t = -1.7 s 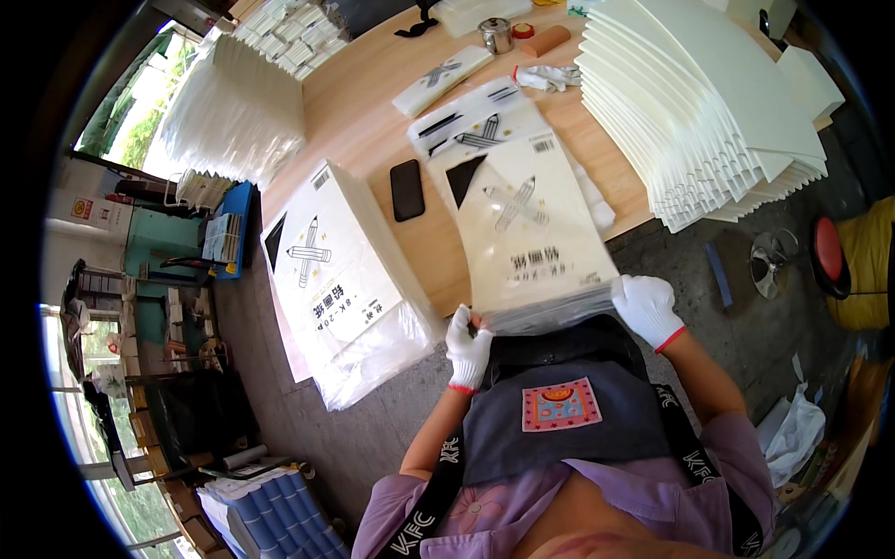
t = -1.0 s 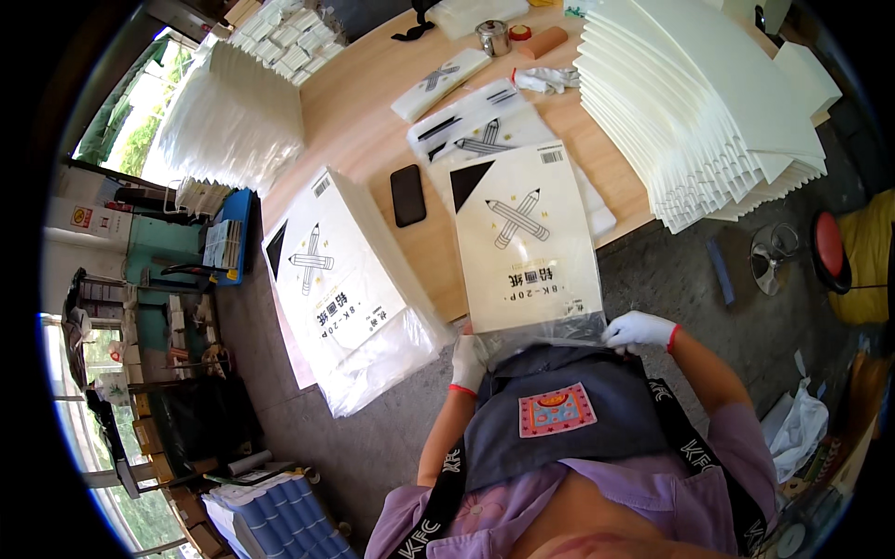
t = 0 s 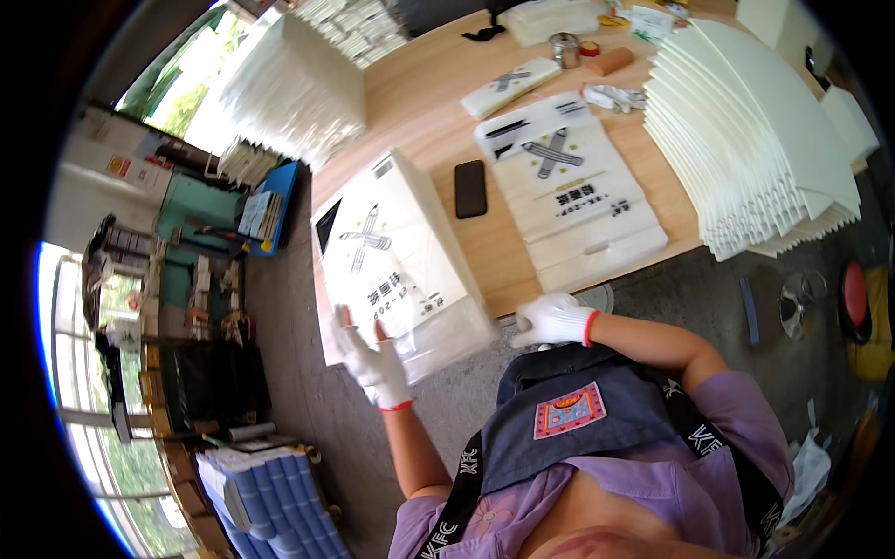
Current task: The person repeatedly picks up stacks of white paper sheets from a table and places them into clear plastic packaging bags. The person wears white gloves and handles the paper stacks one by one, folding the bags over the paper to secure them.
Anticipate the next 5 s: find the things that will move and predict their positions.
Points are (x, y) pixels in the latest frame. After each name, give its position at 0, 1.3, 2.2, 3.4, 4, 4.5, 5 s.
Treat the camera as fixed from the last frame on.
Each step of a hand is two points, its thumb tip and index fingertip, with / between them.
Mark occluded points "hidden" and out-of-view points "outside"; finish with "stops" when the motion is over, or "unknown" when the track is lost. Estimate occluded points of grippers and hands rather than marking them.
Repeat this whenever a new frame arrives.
printed clear plastic bag: (566, 182) (570, 180) (599, 168) (590, 184) (587, 205) (570, 183) (578, 228)
stack of white paper sheets: hidden (765, 113) (783, 113) (680, 215) (624, 255) (596, 235) (581, 266)
left hand: (378, 325)/(351, 307) (577, 167)/(579, 150) (675, 169)/(665, 136) (594, 210)/(578, 167) (607, 306)/(627, 305) (599, 259)/(613, 246) (521, 313)/(511, 318)
right hand: (516, 341)/(535, 326) (610, 221)/(606, 228) (786, 173)/(788, 161) (698, 293)/(702, 275) (652, 261)/(645, 267) (607, 281)/(612, 256) (645, 295)/(654, 298)

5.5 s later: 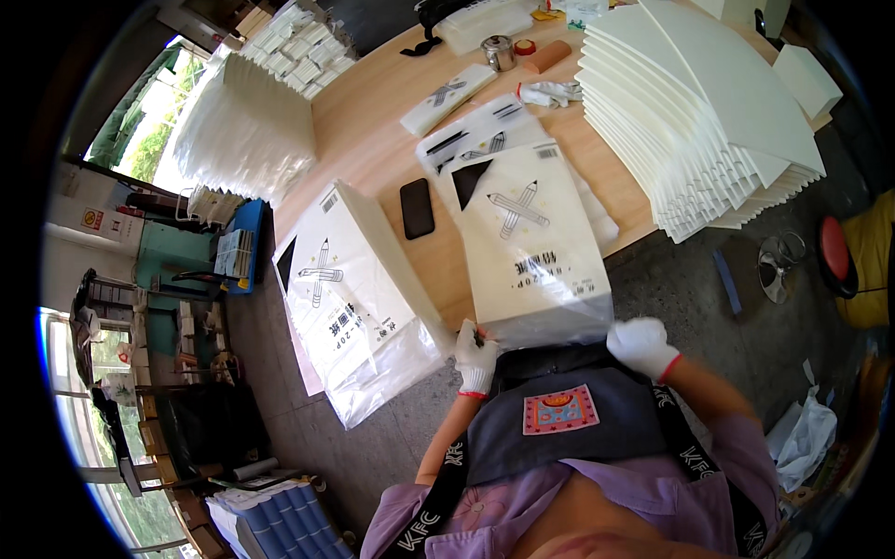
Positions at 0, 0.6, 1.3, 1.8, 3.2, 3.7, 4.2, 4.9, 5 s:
printed clear plastic bag: (531, 245) (525, 255) (319, 305) (338, 294) stops
stack of white paper sheets: (531, 245) (525, 249) (318, 298) (338, 290) stops
printed clear plastic bag: hidden hidden (505, 193) (505, 193) (505, 174) (518, 170) (513, 164) (502, 189) (500, 196)
stack of white paper sheets: hidden hidden hidden hidden (728, 84) (728, 82) (717, 141) (615, 213) (606, 225)
left hand: (486, 335)/(479, 337) (482, 334)/(486, 328) (312, 371)/(301, 362) (438, 303)/(425, 281) (528, 182)/(529, 162) (553, 164)/(535, 125) (642, 137)/(649, 136) (554, 268)/(530, 208) (532, 253)/(499, 201)
right hand: (615, 327)/(623, 332) (604, 335)/(600, 335) (398, 299)/(422, 294) (519, 350)/(527, 330) (512, 219)/(513, 201) (716, 138)/(723, 125) (708, 222)/(729, 170) (644, 283)/(647, 273) (644, 292)/(649, 283)

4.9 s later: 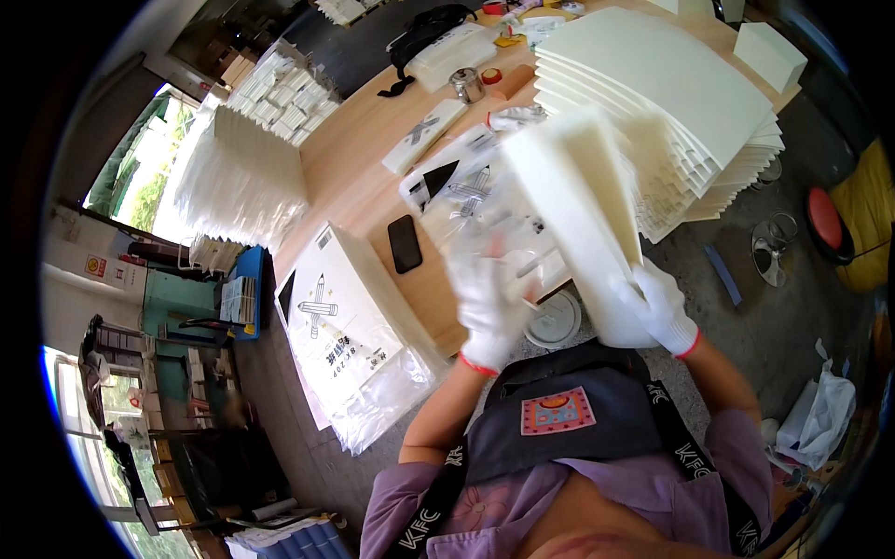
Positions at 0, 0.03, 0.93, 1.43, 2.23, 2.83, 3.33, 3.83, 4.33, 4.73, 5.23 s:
printed clear plastic bag: (475, 217) (475, 223) (471, 201) (495, 211) (525, 288) (513, 268) (321, 307) (336, 327) stops
stack of white paper sheets: (585, 224) (577, 236) (535, 243) (518, 222) (525, 288) (512, 261) (319, 301) (336, 323) stops
left hand: (530, 284)/(497, 230) (508, 272)/(468, 228) (521, 294)/(531, 268) (578, 283)/(598, 273) (501, 394)/(491, 402) (485, 362)/(492, 362) (296, 408)/(306, 414) (385, 428)/(387, 410) (536, 269)/(529, 266) (512, 243)/(511, 245) (494, 213)/(497, 202)
right hand: (618, 286)/(621, 275) (620, 294)/(625, 285) (567, 242)/(552, 246) (518, 255)/(528, 228) (624, 358)/(632, 354) (615, 298)/(615, 301) (416, 314)/(417, 325) (476, 375)/(475, 375) (571, 339)/(565, 338) (525, 251)/(533, 243) (517, 238)/(515, 243)

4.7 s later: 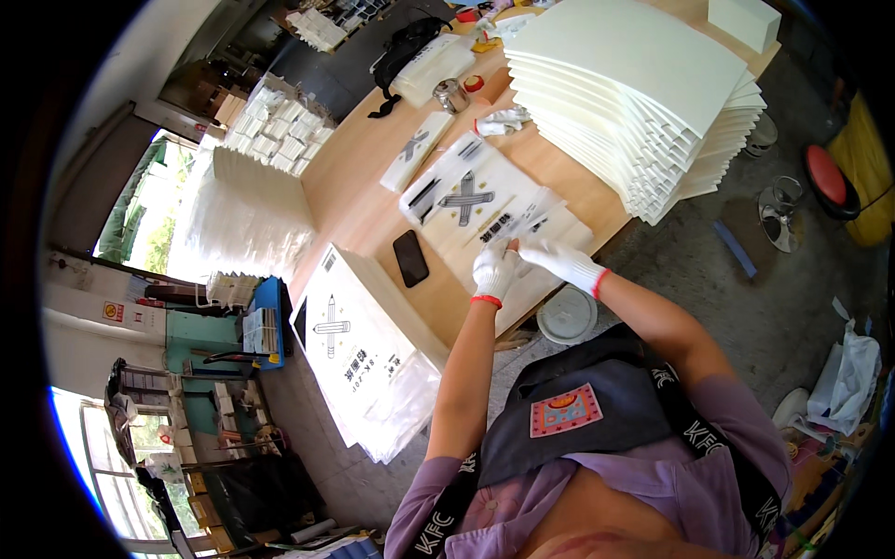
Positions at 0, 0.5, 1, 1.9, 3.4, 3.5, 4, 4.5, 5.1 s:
printed clear plastic bag: (487, 217) (481, 217) (486, 205) (458, 199) (461, 244) (459, 241) (474, 227) (484, 211) (469, 248)
stack of white paper sheets: (643, 59) (643, 59) (643, 59) (600, 170) (565, 269) (543, 266) (522, 242) (523, 240) (521, 272)
left hand: (514, 244)/(514, 246) (490, 217)/(491, 206) (478, 217)/(446, 186) (502, 197)/(524, 172) (553, 328)/(566, 312) (544, 307)/(557, 286) (556, 243)/(562, 224) (529, 300)/(532, 292) (516, 275)/(517, 265)
right hand: (527, 251)/(535, 241) (517, 238)/(517, 244) (564, 242)/(555, 230) (704, 165)/(694, 129) (589, 256)/(582, 263) (566, 255)/(555, 262) (551, 265)/(556, 253) (546, 241)/(537, 241) (541, 302)/(533, 274)

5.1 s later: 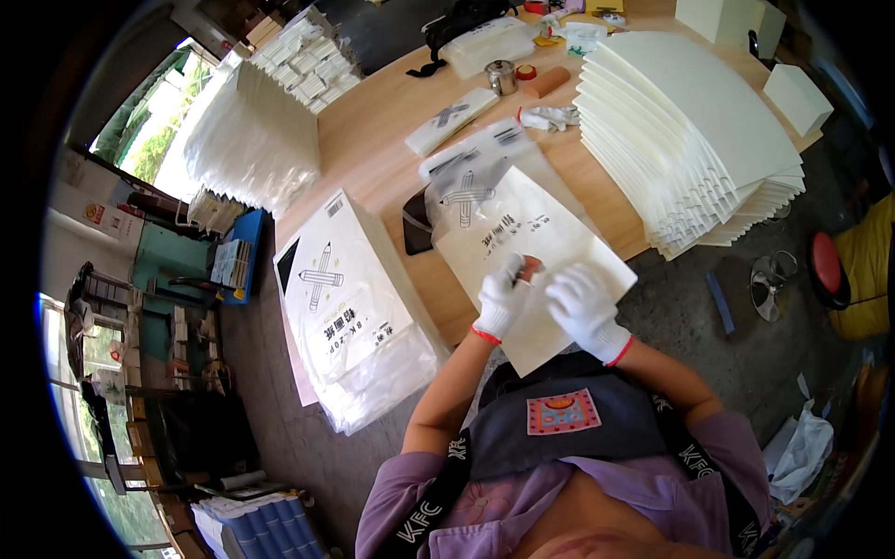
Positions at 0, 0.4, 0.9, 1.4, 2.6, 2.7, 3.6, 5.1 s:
printed clear plastic bag: (492, 231) (509, 233) (525, 262) (525, 259) (341, 297) stops
stack of white paper sheets: (534, 268) (529, 287) (525, 263) (524, 253) (341, 293) stops
printed clear plastic bag: hidden hidden hidden hidden (511, 208) (514, 209) (514, 204) (517, 180)
stack of white paper sheets: hidden hidden hidden hidden (702, 106) (702, 106) (702, 106) (635, 209)
left hand: (531, 271)/(535, 261) (479, 315)/(471, 322) (494, 339)/(483, 344) (495, 325)/(499, 325) (533, 275)/(527, 274) (545, 266)/(537, 262) (521, 204)/(522, 193) (587, 201)/(596, 190)
right hand: (549, 304)/(549, 274) (592, 283)/(600, 287) (611, 313)/(619, 319) (601, 289)/(592, 290) (580, 348)/(590, 345) (586, 346)/(595, 345) (555, 247)/(553, 245) (749, 226)/(742, 196)

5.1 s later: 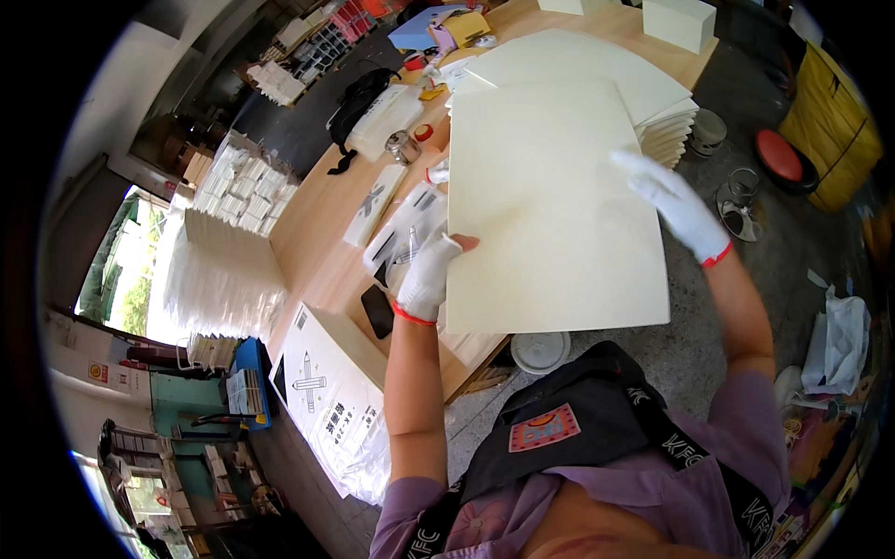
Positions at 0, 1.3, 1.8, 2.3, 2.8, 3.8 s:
printed clear plastic bag: (417, 252) (436, 290) (426, 280) (452, 298) (469, 310) (330, 400)
stack of white paper sheets: (552, 217) (517, 293) (495, 301) (500, 332) (486, 307) (331, 393)
left hand: (476, 243)/(485, 227) (524, 362)/(537, 348) (476, 321)/(475, 308) (462, 391)/(459, 400) (488, 406)/(481, 408) (331, 480)/(341, 484)
right hand: (634, 182)/(618, 157) (516, 273)/(511, 286) (508, 341)/(499, 328) (556, 317)/(567, 315) (578, 327)/(587, 326) (378, 394)/(404, 391)

